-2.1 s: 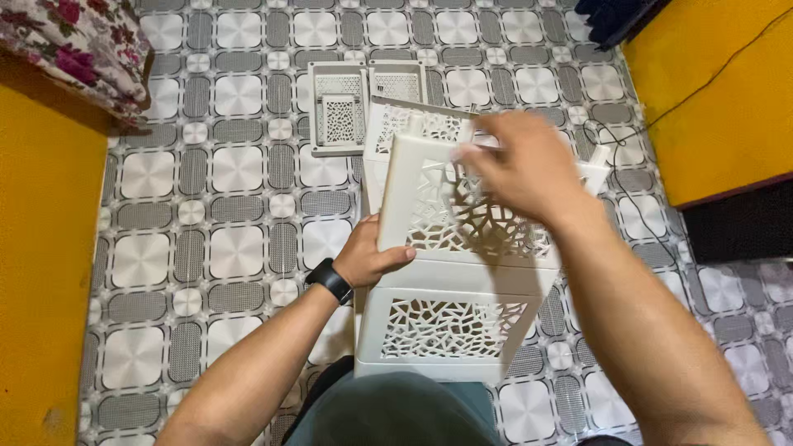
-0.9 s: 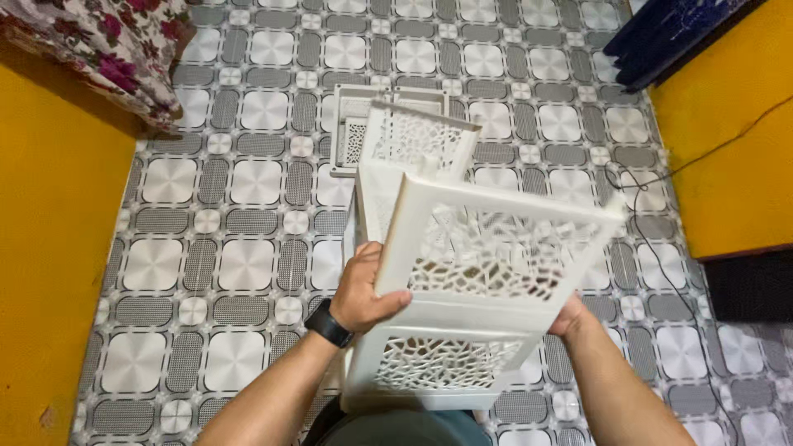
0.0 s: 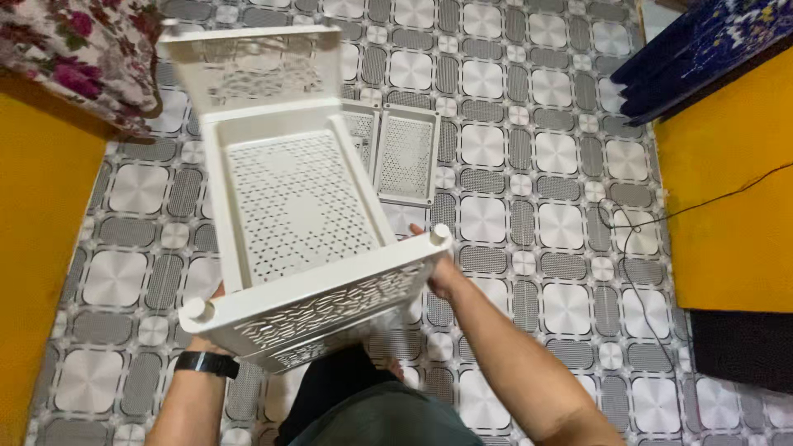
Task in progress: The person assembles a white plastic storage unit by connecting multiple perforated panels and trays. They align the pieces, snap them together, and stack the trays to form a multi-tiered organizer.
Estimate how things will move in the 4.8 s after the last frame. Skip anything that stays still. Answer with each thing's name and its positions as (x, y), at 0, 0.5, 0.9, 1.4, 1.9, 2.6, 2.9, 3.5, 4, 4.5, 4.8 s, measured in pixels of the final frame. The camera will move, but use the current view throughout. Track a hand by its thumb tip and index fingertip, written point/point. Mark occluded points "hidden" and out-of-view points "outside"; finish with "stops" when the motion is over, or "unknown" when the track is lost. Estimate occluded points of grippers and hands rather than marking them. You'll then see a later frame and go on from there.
white plastic tiered rack with lattice side panels: (301, 217) (292, 221) (231, 272) (211, 303) (267, 249) (342, 121) (309, 122) (272, 132) (268, 137) (262, 187) (272, 167)
white perforated plastic tray: (406, 155) (406, 155) (406, 155) (436, 166) (510, 150) (655, 148) (658, 161) (447, 42) (341, 103) (308, 110) (296, 127)
left hand: (243, 284)/(250, 272) (309, 292)/(294, 278) (369, 294)/(355, 283) (401, 266)/(388, 257) (389, 251)/(377, 241) (340, 178)/(318, 157) (312, 174)/(292, 152) (261, 180)/(255, 155) (210, 164)/(214, 142) (215, 210)/(217, 185) (221, 198)/(228, 184)
right hand: (411, 247)/(403, 240) (473, 254)/(468, 265) (458, 253)/(460, 266) (441, 240)/(439, 251) (516, 245)/(508, 253) (570, 255)/(562, 251) (574, 246)/(569, 239) (564, 146)/(565, 140) (476, 147)/(492, 136) (442, 153)/(458, 150) (420, 168)/(437, 166)

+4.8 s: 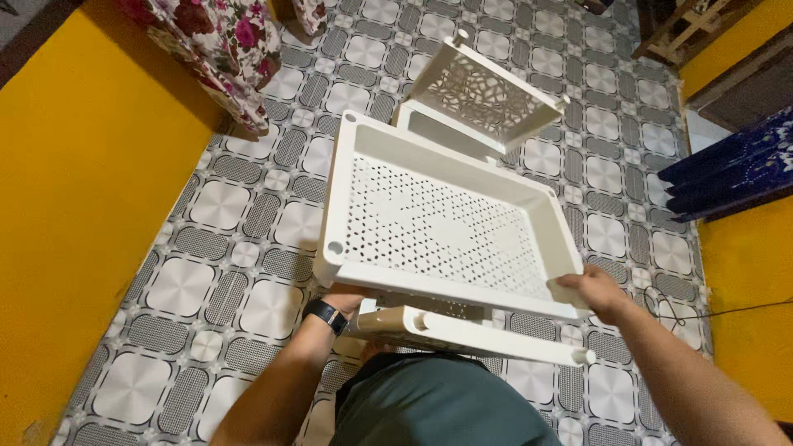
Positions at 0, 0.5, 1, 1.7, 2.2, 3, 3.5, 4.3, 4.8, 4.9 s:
white plastic tiered rack with lattice side panels: (434, 260) (434, 253) (433, 263) (460, 245) (431, 216) (416, 187) (418, 214) (419, 225) (419, 231) (418, 232)
white perforated plastic tray: (446, 227) (443, 204) (448, 177) (492, 186) (486, 172) (685, 196) (568, 212) (533, 208) stops
left hand: (384, 281)/(387, 268) (375, 290)/(376, 263) (379, 286)/(376, 248) (433, 300)/(431, 276) (406, 282)/(388, 241) (380, 249)/(370, 217) (390, 272)/(366, 232) (395, 284)/(380, 242) (396, 291)/(388, 252) (397, 295)/(388, 255)
right hand: (561, 281)/(565, 278) (550, 273)/(554, 265) (576, 201)/(614, 193) (499, 248)/(491, 280) (539, 230)/(533, 236) (672, 217)/(651, 208) (601, 221)/(597, 222) (568, 225)/(568, 221) stops

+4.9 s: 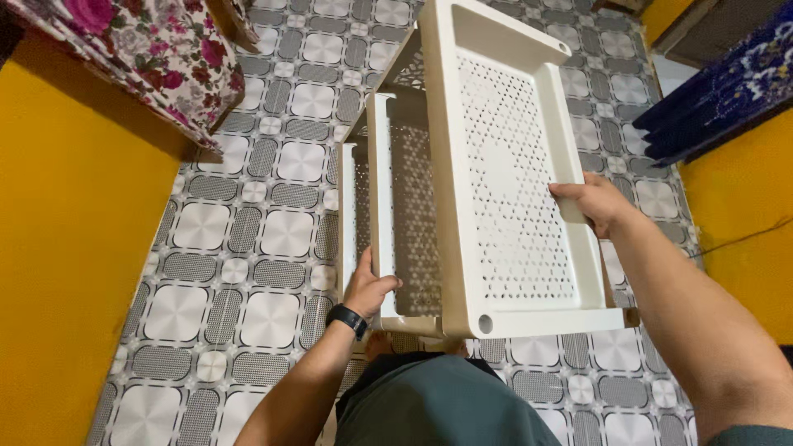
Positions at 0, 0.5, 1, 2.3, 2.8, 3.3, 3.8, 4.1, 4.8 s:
white plastic tiered rack with lattice side panels: (406, 217) (433, 250) (497, 350) (500, 367) (502, 371) (496, 357) (517, 364) (516, 364) (500, 359)
white perforated plastic tray: (511, 177) (529, 191) (524, 208) (507, 231) (504, 232) (516, 236) (535, 246) (531, 244) (507, 242)
left hand: (397, 281)/(382, 244) (405, 293)/(398, 260) (425, 316)/(439, 316) (418, 352)/(429, 350) (425, 355)/(435, 354) (422, 357)/(428, 343) (426, 327)/(431, 332) (423, 328)/(428, 333) (413, 325)/(423, 329)
right hand: (552, 187)/(549, 182) (574, 204)/(571, 205) (617, 229)/(600, 227) (608, 246)/(591, 238) (599, 247)/(581, 237) (599, 262)/(592, 247) (549, 366)/(535, 290) (547, 376)/(538, 309) (654, 297)/(623, 284)

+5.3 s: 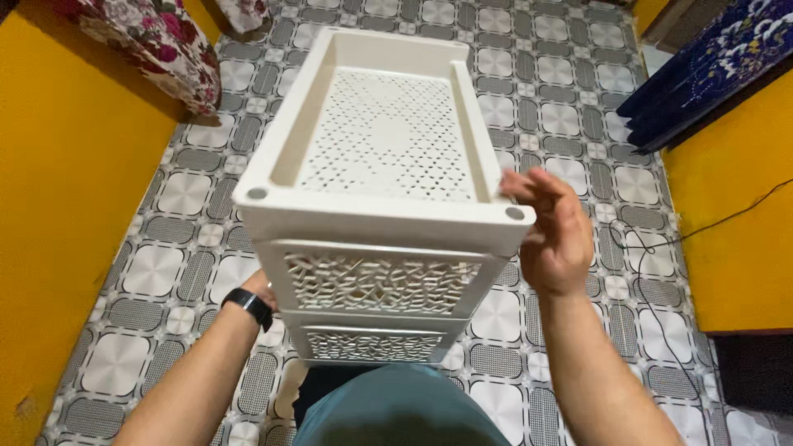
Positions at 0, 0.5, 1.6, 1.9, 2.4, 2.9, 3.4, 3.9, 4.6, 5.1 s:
white plastic tiered rack with lattice side panels: (382, 260) (371, 227) (426, 210) (442, 195) (427, 223) (403, 242) (374, 267) (393, 261) (370, 288) (364, 292)
white perforated plastic tray: (387, 139) (364, 108) (366, 105) (356, 141) (331, 197) (365, 128) (394, 102) (443, 90) (400, 157) (400, 164)
left hand: (305, 246)/(326, 257) (324, 246)/(325, 234) (118, 126)/(148, 117) (336, 75)/(308, 1) (397, 55)/outside (248, 166)/(246, 99) (246, 246)/(258, 197) (287, 279)/(291, 261) (348, 291)/(342, 279) (326, 304)/(320, 297)
right hand: (570, 205)/(535, 175) (502, 248)/(501, 236) (428, 233)/(425, 223) (443, 245)/(450, 232) (444, 258)/(444, 247) (475, 224)/(469, 230) (433, 244)/(422, 254) (450, 232)/(439, 243) (376, 139)/(376, 120) (399, 124)/(391, 110)

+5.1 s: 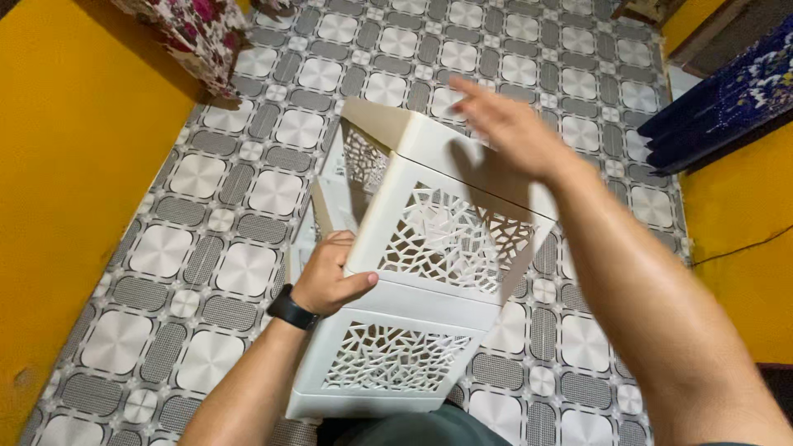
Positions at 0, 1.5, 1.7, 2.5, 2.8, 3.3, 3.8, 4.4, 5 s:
white plastic tiered rack with lattice side panels: (411, 273) (415, 281) (411, 277) (427, 270) (432, 272) (428, 277) (425, 282) (448, 283) (403, 267)
white perforated plastic tray: (458, 149) (451, 160) (451, 154) (463, 160) (463, 162) (462, 166) (462, 169) (498, 175) (422, 139)
left hand: (375, 281)/(366, 274) (390, 296)/(383, 282) (393, 295)/(388, 279) (420, 199)/(401, 191) (429, 192)/(400, 197) (452, 211)/(407, 154) (482, 197)/(475, 76) (492, 231)/(477, 166) (578, 213)/(514, 188)
right hand: (468, 108)/(455, 95) (423, 86)/(432, 93) (435, 53)/(430, 67) (435, 131)/(437, 147) (432, 138)/(448, 158) (439, 134)/(448, 153) (457, 126)/(430, 121) (627, 221)/(677, 206) (506, 252)/(483, 248)

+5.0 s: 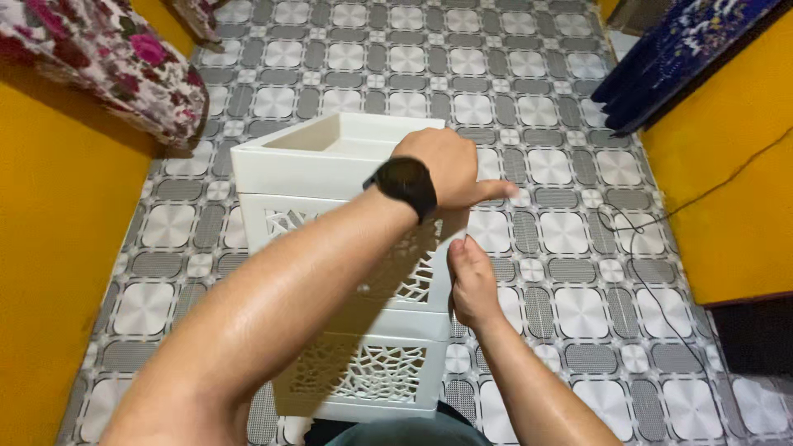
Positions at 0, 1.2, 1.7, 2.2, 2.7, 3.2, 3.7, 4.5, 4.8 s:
white perforated plastic tray: (353, 151) (359, 150) (365, 155) (364, 149) (368, 148) (367, 154) (375, 153) (371, 161) (367, 158)
left hand: (508, 196)/(448, 182) (490, 172)/(467, 178) (490, 171)/(465, 176) (490, 168)/(469, 174) (502, 174)/(480, 182) (503, 175)/(481, 181) (506, 180)/(484, 185) (531, 182)/(482, 153) (527, 208)/(485, 136)
right hand: (460, 244)/(439, 244) (471, 263)/(442, 268) (436, 315)/(435, 297) (431, 313)/(425, 305) (459, 273)/(444, 258) (480, 247)/(457, 236) (488, 241)/(461, 230) (509, 193)/(501, 169) (494, 181)/(479, 178)

